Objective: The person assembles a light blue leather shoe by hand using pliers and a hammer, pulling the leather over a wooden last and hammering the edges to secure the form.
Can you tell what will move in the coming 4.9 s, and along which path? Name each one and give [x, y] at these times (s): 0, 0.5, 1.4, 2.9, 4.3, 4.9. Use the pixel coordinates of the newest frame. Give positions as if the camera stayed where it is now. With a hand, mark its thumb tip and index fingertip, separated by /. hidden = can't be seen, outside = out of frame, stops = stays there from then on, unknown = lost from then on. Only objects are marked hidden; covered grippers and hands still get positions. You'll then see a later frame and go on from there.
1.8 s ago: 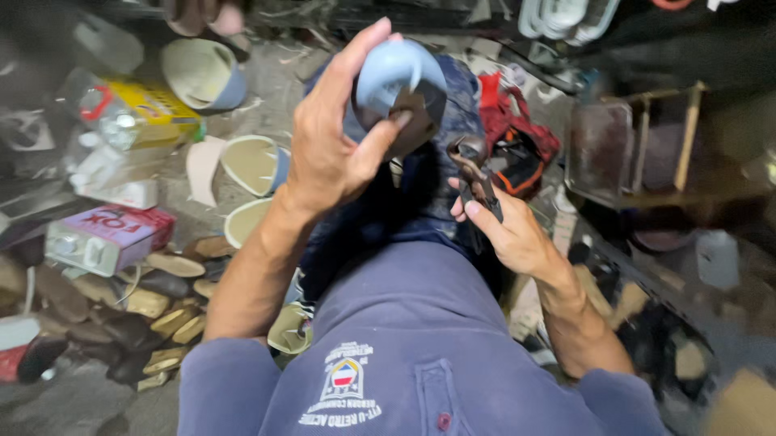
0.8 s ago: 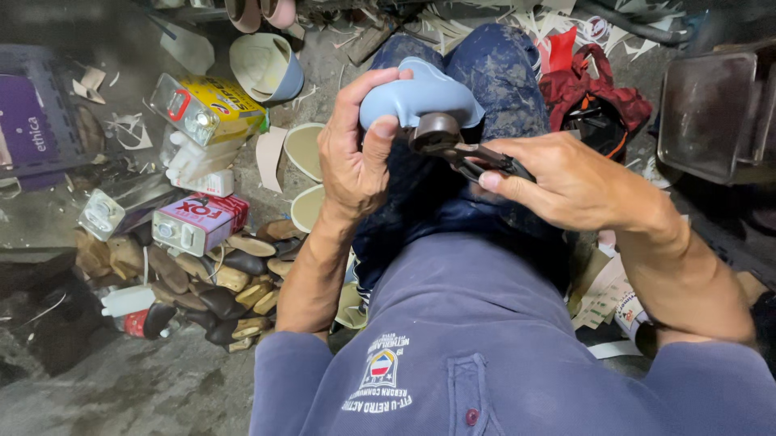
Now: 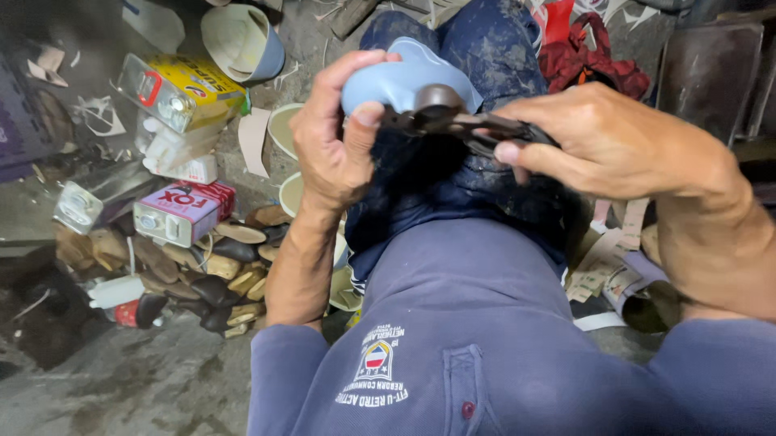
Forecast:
light blue leather shoe on wooden last: [410, 82] [404, 99] [490, 129] [446, 127] [465, 114] [450, 88]
metal lasting pliers: [467, 121] [458, 208] [572, 183] [491, 223] [542, 208] [519, 176]
left hand: [371, 108]/[373, 56] [364, 97]/[376, 41] [498, 183]/[519, 130] [455, 169]/[442, 124] [478, 170]/[499, 118] [461, 140]/[459, 77]
right hand: [502, 156]/[489, 143] [467, 238]/[454, 210] [690, 213]/[653, 186] [497, 264]/[463, 239] [556, 250]/[552, 201] [536, 170]/[514, 151]

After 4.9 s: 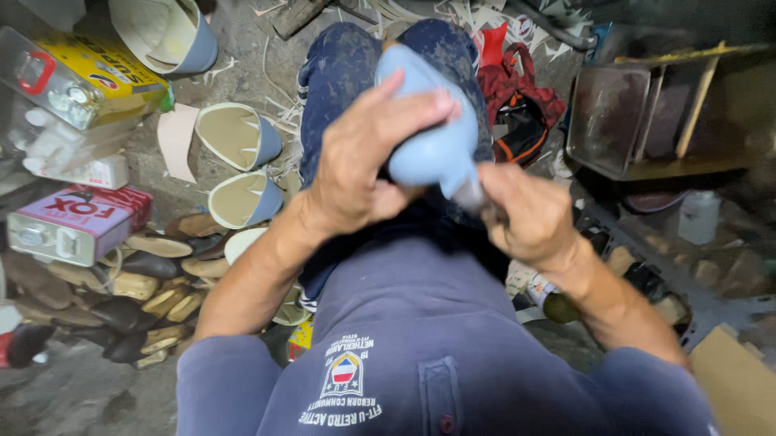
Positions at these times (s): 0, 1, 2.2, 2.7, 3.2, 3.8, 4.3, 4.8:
light blue leather shoe on wooden last: [427, 119] [449, 125] [432, 136] [429, 148] [428, 144] [425, 150] [428, 150] [425, 162]
metal lasting pliers: [479, 200] [509, 192] [479, 179] [462, 198] [473, 184] [458, 201] [470, 191] [457, 209]
left hand: [435, 169]/[437, 111] [448, 173]/[470, 113] [426, 159]/[439, 110] [425, 170]/[439, 122] [424, 168]/[436, 120] [426, 173]/[438, 131] [423, 175]/[430, 127] [425, 184]/[432, 138]
right hand: [495, 195]/[475, 176] [567, 205]/[523, 160] [523, 200]/[488, 152] [486, 208]/[485, 183] [527, 207]/[488, 164] [478, 208]/[474, 185] [504, 199]/[486, 166] [480, 214]/[469, 190]

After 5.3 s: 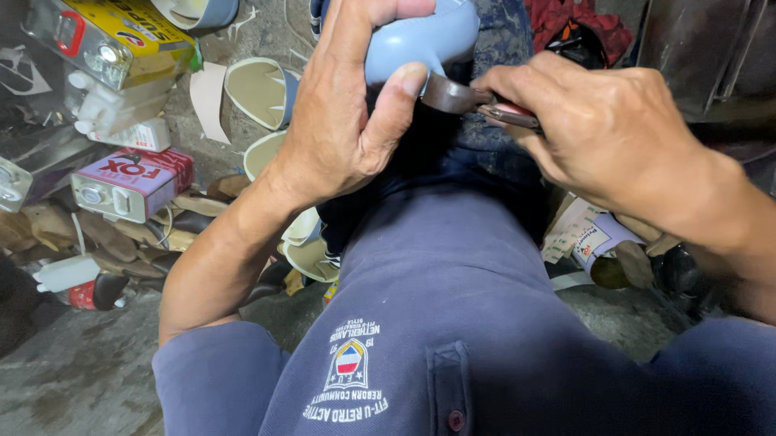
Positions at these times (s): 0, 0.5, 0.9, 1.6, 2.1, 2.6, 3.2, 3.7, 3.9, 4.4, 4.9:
light blue leather shoe on wooden last: [424, 39] [418, 53] [414, 31] [414, 31] [420, 28] [411, 24] [444, 62] [449, 47] [469, 7] outside outside
metal lasting pliers: [475, 103] [456, 130] [461, 95] [459, 90] [449, 112] [426, 109] [527, 162] stops
cobbler's hammer with wooden handle: hidden hidden hidden hidden hidden hidden hidden hidden outside [645, 111] outside
left hand: [414, 70]/[418, 10] [416, 75]/[424, 24] [394, 57]/[399, 2] [392, 52]/outside [405, 65]/[400, 10] [388, 60]/[386, 6] [493, 170]/[450, 63] [516, 136]/[433, 22] [523, 58]/outside [514, 45]/outside [483, 28]/outside
right hand: [501, 115]/[490, 83] [470, 144]/[464, 117] [480, 112]/[465, 83] [465, 113]/[459, 90] [458, 133]/[461, 114] [426, 141]/[432, 132] unknown

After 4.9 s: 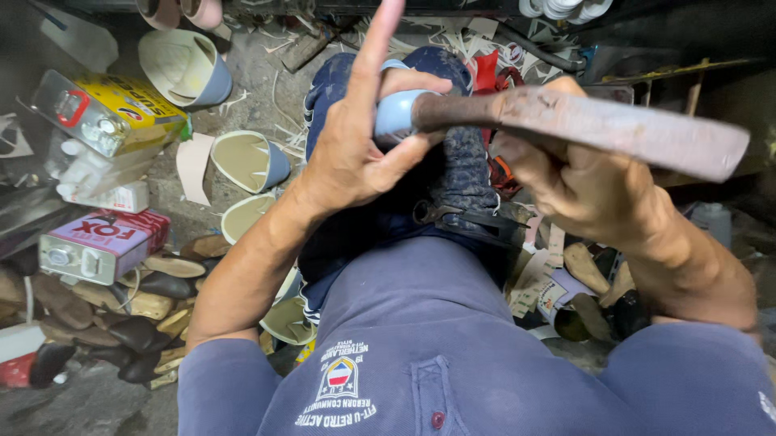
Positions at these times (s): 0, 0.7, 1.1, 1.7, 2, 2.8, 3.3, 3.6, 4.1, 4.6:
light blue leather shoe on wooden last: [400, 111] [389, 118] [384, 150] [382, 156] [371, 154] [370, 145] [366, 150] [363, 146] [371, 140] [358, 140]
cobbler's hammer with wooden handle: [570, 124] [559, 122] [476, 127] [429, 197] [445, 201] [441, 199] [504, 189] [436, 187] [490, 154] [421, 131]
left hand: [426, 134]/[377, 15] [411, 138]/[347, 26] [348, 141]/[311, 106] [368, 158]/[323, 122] [364, 154]/[318, 117] [360, 146]/[314, 112] [356, 144]/[312, 110] [351, 144]/[305, 110] [366, 145]/[300, 104] [363, 151]/[297, 101]
right hand: [528, 136]/[515, 101] [527, 136]/[524, 131] [454, 157]/[450, 144] [395, 203]/[399, 188] [401, 209]/[408, 186] [419, 212]/[418, 201] [445, 158]/[432, 164] [391, 186]/[403, 170] [433, 150]/[437, 142] [419, 161]/[406, 133]

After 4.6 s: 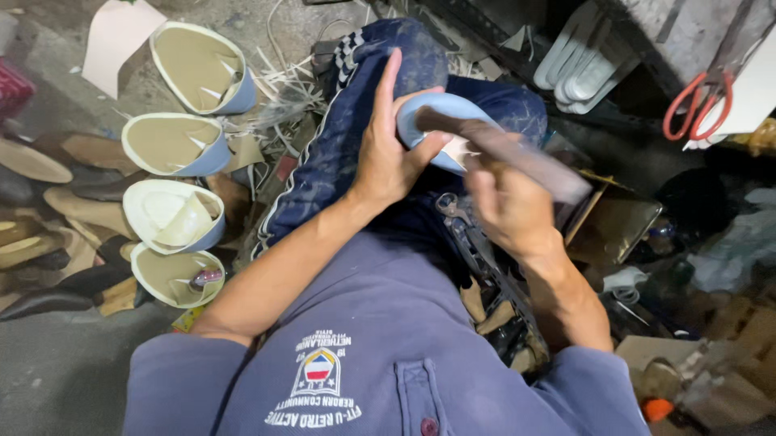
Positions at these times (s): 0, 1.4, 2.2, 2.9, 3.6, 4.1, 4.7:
light blue leather shoe on wooden last: [446, 131] [497, 198] [509, 192] [496, 183] [498, 147] [464, 150] [465, 144]
cobbler's hammer with wooden handle: [503, 151] [642, 265] [614, 210] [600, 215] [574, 209] [607, 206] [627, 160]
left hand: [447, 144]/[397, 55] [506, 217]/[547, 138] [536, 214]/[554, 127] [524, 204]/[542, 121] [537, 234]/[566, 170] [483, 187]/[488, 157] [493, 188]/[489, 145]
right hand: [491, 178]/[481, 144] [621, 247]/[585, 228] [595, 208]/[584, 174] [577, 214]/[564, 209] [558, 208]/[545, 220] [590, 204]/[567, 223] [605, 160]/[584, 163]

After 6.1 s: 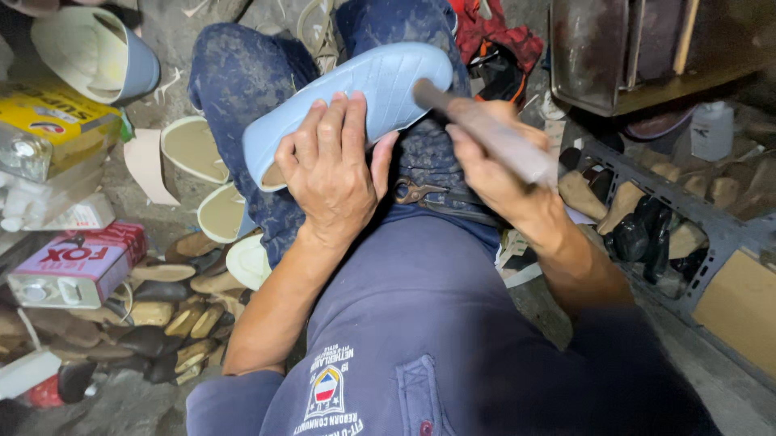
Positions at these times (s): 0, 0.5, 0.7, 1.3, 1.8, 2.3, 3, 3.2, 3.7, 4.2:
light blue leather shoe on wooden last: [349, 111] [345, 124] [338, 111] [294, 119] [300, 118] [305, 116] [299, 123] [299, 114] [307, 112] [311, 107]
left hand: [392, 134]/[356, 98] [406, 203]/[398, 192] [356, 141]/[337, 111] [254, 106]/[301, 59] [255, 102]/[309, 55] [251, 94]/[306, 43] [247, 97]/[301, 48] [248, 87]/[303, 47] [263, 80]/[318, 58] [257, 81]/[313, 48]
right hand: [469, 128]/[481, 121] outside unknown

